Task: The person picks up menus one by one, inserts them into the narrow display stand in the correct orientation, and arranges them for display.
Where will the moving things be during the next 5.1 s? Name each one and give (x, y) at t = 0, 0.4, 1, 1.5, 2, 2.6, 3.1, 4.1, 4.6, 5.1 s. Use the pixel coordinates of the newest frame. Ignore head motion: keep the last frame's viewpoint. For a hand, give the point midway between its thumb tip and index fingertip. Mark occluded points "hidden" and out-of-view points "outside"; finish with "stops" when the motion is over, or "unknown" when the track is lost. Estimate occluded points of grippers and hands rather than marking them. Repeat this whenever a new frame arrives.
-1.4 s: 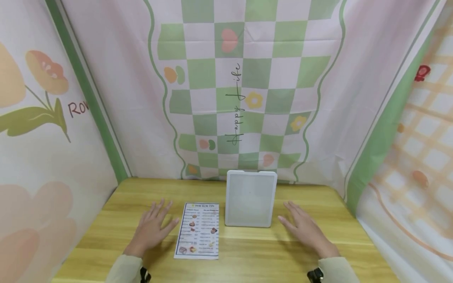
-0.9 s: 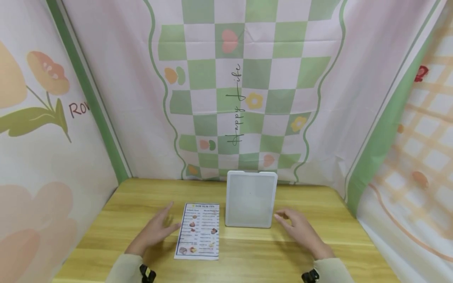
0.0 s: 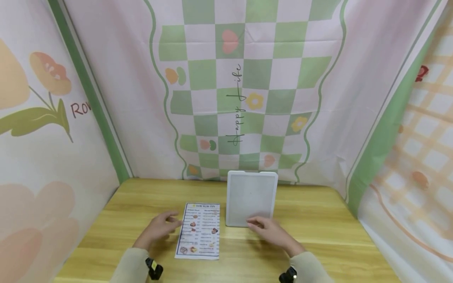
printed dim sum menu sheet: (200, 230) (200, 230) (200, 230) (200, 230) (200, 230) (199, 232) (199, 230) (200, 218) (205, 210) (214, 203)
left hand: (190, 218) (190, 220) (189, 222) (189, 223) (191, 223) (191, 224) (191, 224) (191, 215) (196, 210) (203, 204)
right hand: (256, 222) (244, 226) (233, 226) (229, 225) (229, 223) (227, 226) (225, 226) (227, 216) (232, 211) (241, 205)

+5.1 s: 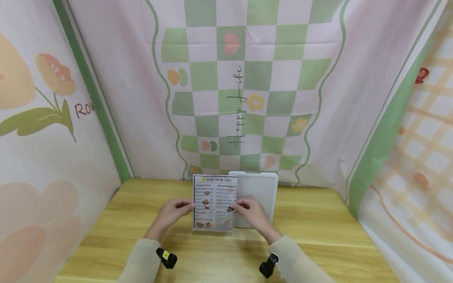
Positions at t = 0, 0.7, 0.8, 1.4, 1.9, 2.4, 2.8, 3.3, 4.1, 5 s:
printed dim sum menu sheet: (214, 204) (230, 187) (231, 184) (242, 164) (252, 148) (259, 141) (261, 141) (261, 142) (258, 145) (257, 150)
left hand: (204, 204) (219, 188) (220, 184) (230, 164) (239, 150) (245, 142) (247, 144) (248, 145) (245, 147) (245, 151)
right hand: (242, 205) (258, 189) (259, 185) (271, 166) (281, 150) (287, 141) (290, 141) (289, 143) (286, 146) (285, 150)

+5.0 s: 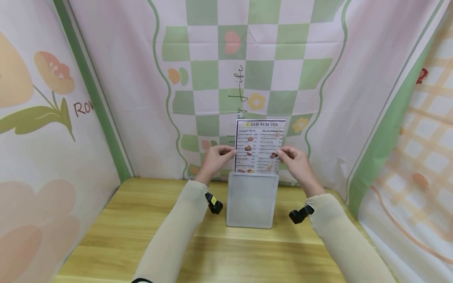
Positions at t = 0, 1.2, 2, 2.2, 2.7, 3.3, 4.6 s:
printed dim sum menu sheet: (258, 149) (256, 160) (256, 166) (256, 167) (255, 169) stops
left hand: (246, 151) (245, 161) (245, 167) (245, 168) (244, 169) (245, 161) (244, 163)
right hand: (286, 150) (284, 161) (284, 167) (284, 168) (282, 170) (283, 170) (285, 164)

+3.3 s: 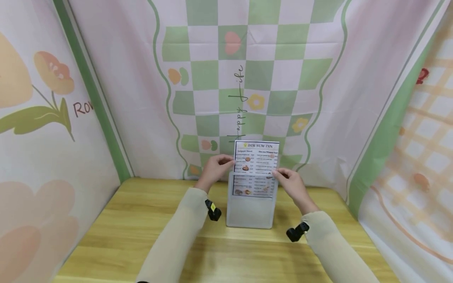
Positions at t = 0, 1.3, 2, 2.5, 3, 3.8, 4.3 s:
printed dim sum menu sheet: (255, 170) (255, 172) (255, 178) stops
left hand: (245, 161) (244, 163) (244, 169) (244, 170) (245, 162) stops

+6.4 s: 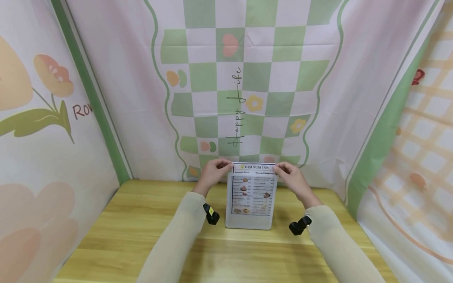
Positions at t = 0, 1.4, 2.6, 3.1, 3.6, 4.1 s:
printed dim sum menu sheet: (253, 189) (252, 195) (253, 196) (252, 197) stops

